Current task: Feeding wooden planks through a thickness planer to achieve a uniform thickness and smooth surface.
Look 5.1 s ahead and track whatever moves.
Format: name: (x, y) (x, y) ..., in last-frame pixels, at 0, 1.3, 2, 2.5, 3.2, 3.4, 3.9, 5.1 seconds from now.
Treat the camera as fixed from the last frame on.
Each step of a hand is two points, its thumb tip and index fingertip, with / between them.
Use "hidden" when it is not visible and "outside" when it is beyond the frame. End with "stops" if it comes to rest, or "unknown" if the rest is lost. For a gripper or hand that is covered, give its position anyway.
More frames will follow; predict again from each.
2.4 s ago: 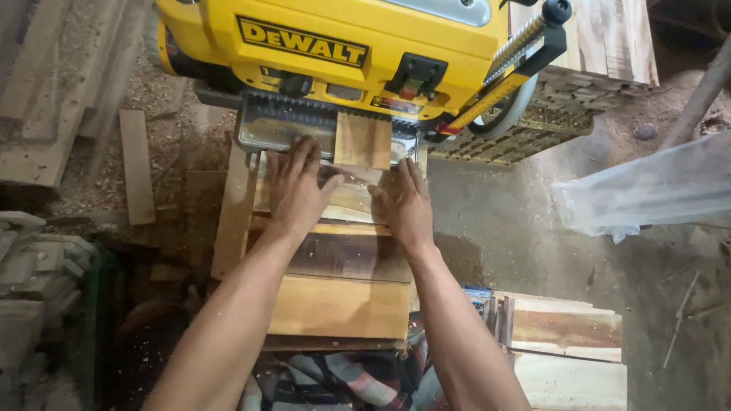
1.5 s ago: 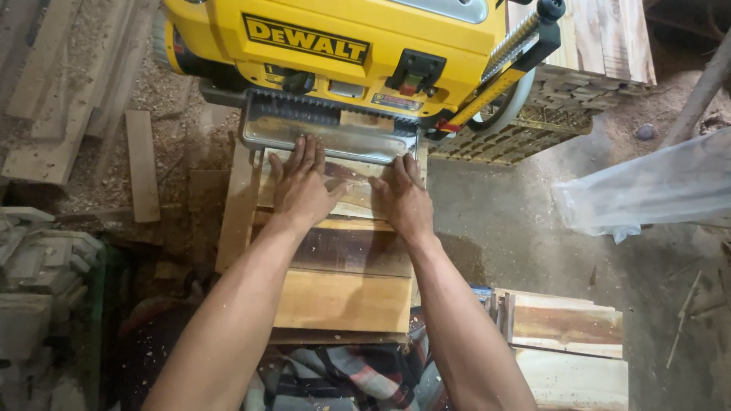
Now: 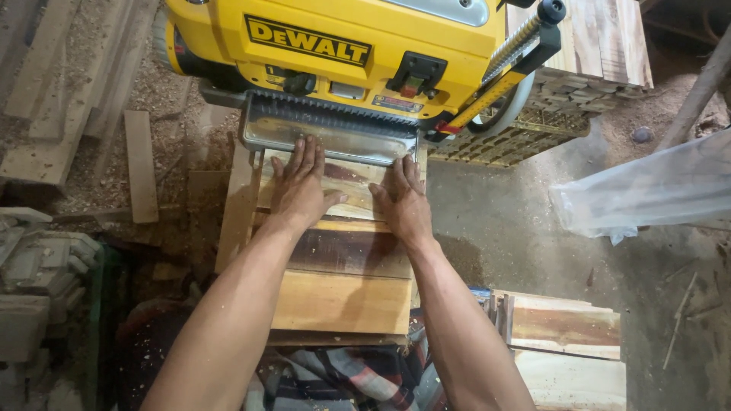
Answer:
pale cream wooden plank: (570, 381) (570, 381) (570, 381) (570, 381) (570, 381) (570, 381) (593, 391) (605, 409)
left hand: (345, 195)/(320, 149) (343, 194)/(319, 150) (327, 172)/(299, 138) (293, 159)/(266, 127) (479, 300)/(484, 280) (509, 339)/(502, 332) (562, 405)/(556, 388) outside

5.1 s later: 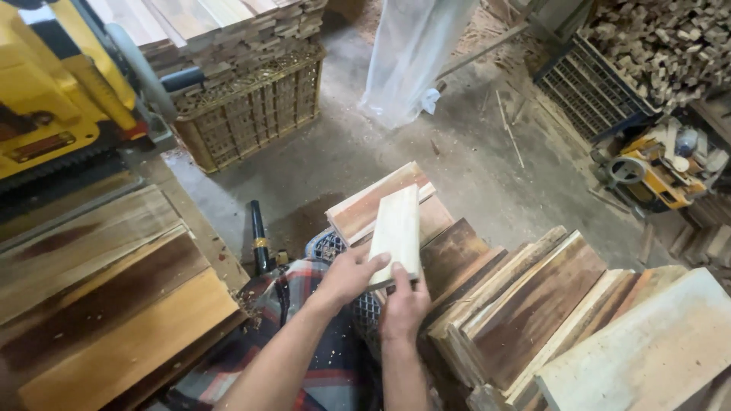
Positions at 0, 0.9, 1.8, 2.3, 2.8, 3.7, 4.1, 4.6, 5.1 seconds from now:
pale cream wooden plank: (395, 234) (331, 234) (62, 290) (48, 227) (23, 208) outside outside hidden hidden
left hand: (386, 256)/(384, 245) (312, 248)/(302, 241) (118, 364)/(72, 332) (80, 282)/(38, 266) (47, 248)/outside (65, 254)/(3, 242) stops
right hand: (397, 265)/(405, 254) (354, 263)/(353, 248) (128, 347)/(144, 297) (115, 262)/(115, 236) (80, 240)/(90, 198) (72, 239)/(90, 191) (83, 239)/(99, 192) (75, 238)/(93, 193) (74, 239)/(93, 194)

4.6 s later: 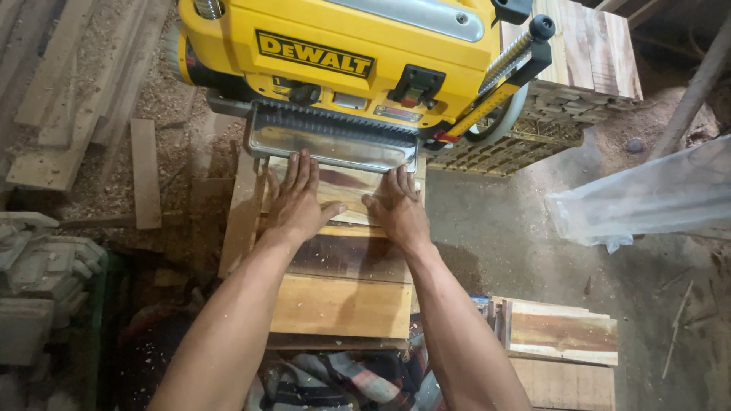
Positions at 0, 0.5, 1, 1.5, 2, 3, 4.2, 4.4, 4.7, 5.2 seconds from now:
right hand: (362, 199)/(391, 170) (362, 200)/(391, 170) (362, 199)/(389, 170) (362, 199)/(391, 170) (362, 201)/(390, 171) (362, 201)/(390, 171) (361, 200)/(390, 171) (361, 198)/(390, 171) (362, 201)/(392, 171) (384, 221)/(395, 194)

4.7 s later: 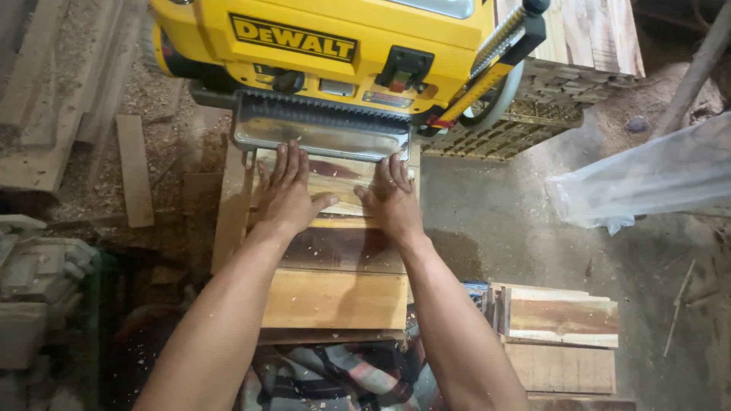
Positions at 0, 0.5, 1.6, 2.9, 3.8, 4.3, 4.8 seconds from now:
plank with reddish-brown stripe: (563, 317) (563, 317) (610, 349) (533, 307) (350, 279) (335, 283) (371, 258)
left hand: (337, 196)/(304, 154) (332, 203)/(303, 164) (546, 354)/(547, 336) (478, 354)/(471, 317) (348, 343)/(334, 307) (321, 338)/(307, 309) (349, 297)/(345, 268)
right hand: (354, 192)/(384, 161) (376, 212)/(387, 184) (546, 357)/(550, 348) (515, 387)/(508, 354) (336, 398)/(337, 347) (338, 409)/(329, 367) (373, 342)/(398, 303)

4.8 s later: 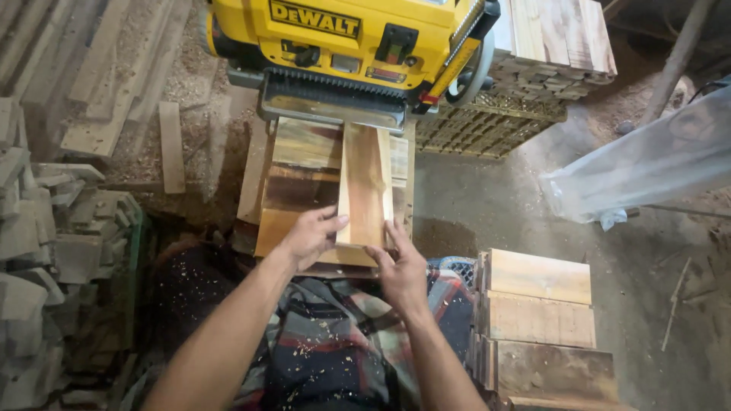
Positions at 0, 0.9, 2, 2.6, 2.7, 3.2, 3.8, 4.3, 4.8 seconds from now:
plank with reddish-brown stripe: (365, 186) (376, 173) (381, 172) (383, 125) (383, 120) (387, 107) (393, 93) (393, 93) hidden
left hand: (348, 219)/(346, 203) (351, 189)/(362, 180) (369, 237)/(355, 200) (368, 175)/(361, 145) (372, 166)/(362, 139) (366, 147)/(350, 114) (367, 153)/(345, 122) stops
right hand: (366, 250)/(387, 221) (383, 218)/(409, 190) (374, 241)/(406, 207) (384, 177)/(397, 152) (386, 171)/(397, 146) (382, 161)/(416, 137) (376, 161)/(402, 147) (376, 164)/(399, 149) (376, 168)/(398, 150)

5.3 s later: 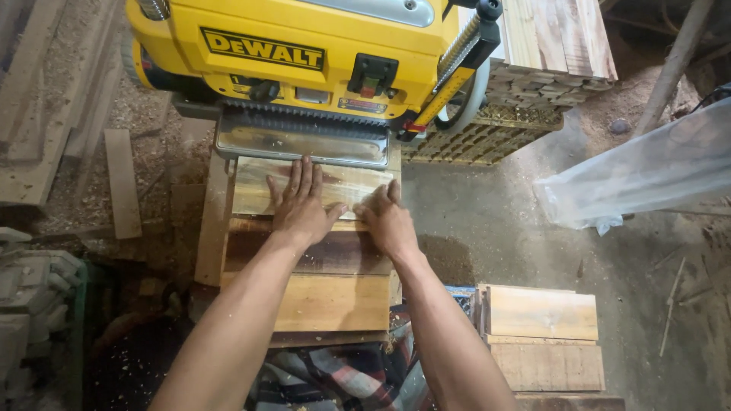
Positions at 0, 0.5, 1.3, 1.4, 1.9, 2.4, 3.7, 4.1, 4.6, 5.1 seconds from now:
left hand: (346, 203)/(318, 167) (344, 199)/(318, 166) (342, 197)/(318, 166) (341, 196)/(318, 166) (333, 211)/(314, 165) (362, 200)/(325, 162) (308, 210)/(264, 183) (273, 245)/(264, 216) (322, 198)/(283, 168) (398, 218)/(405, 192)
right hand: (360, 212)/(377, 188) (341, 202)/(379, 178) (346, 199)/(378, 176) (346, 200)/(377, 176) (358, 209)/(383, 180) (411, 249)/(424, 225) (384, 167)/(419, 152) (205, 161)/(202, 133) (395, 199)/(417, 186) (490, 268)/(499, 252)

